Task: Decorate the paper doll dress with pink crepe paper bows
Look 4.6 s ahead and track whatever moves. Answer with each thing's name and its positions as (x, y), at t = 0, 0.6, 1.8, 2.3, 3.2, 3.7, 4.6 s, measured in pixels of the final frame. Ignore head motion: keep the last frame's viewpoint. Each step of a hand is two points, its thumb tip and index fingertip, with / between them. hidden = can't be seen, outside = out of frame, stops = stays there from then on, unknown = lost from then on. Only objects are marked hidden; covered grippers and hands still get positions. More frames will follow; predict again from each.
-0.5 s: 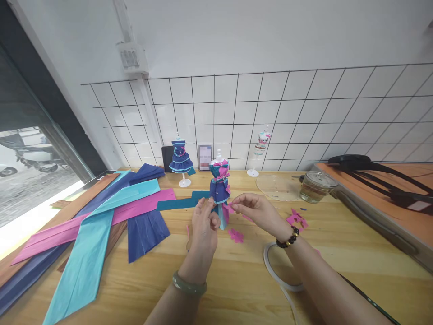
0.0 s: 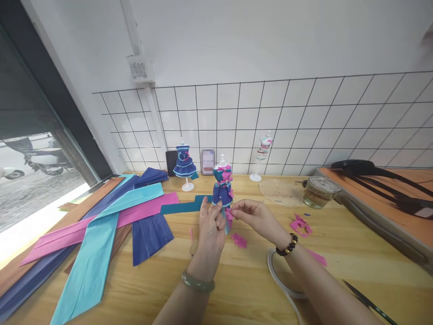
small pink crepe paper flower bow: (230, 213) (220, 200) stops
left hand: (222, 203)/(209, 198) (220, 203)/(209, 197) (221, 205)/(212, 196) (219, 204)/(212, 196) (218, 205)/(211, 195) (212, 206)/(212, 199) (227, 208)/(209, 190)
right hand: (232, 211)/(232, 214) (221, 199)/(222, 201) (221, 198)/(222, 199) (234, 186)/(232, 196) (229, 214)/(220, 201) (242, 203)/(232, 193) (235, 205)/(229, 193)

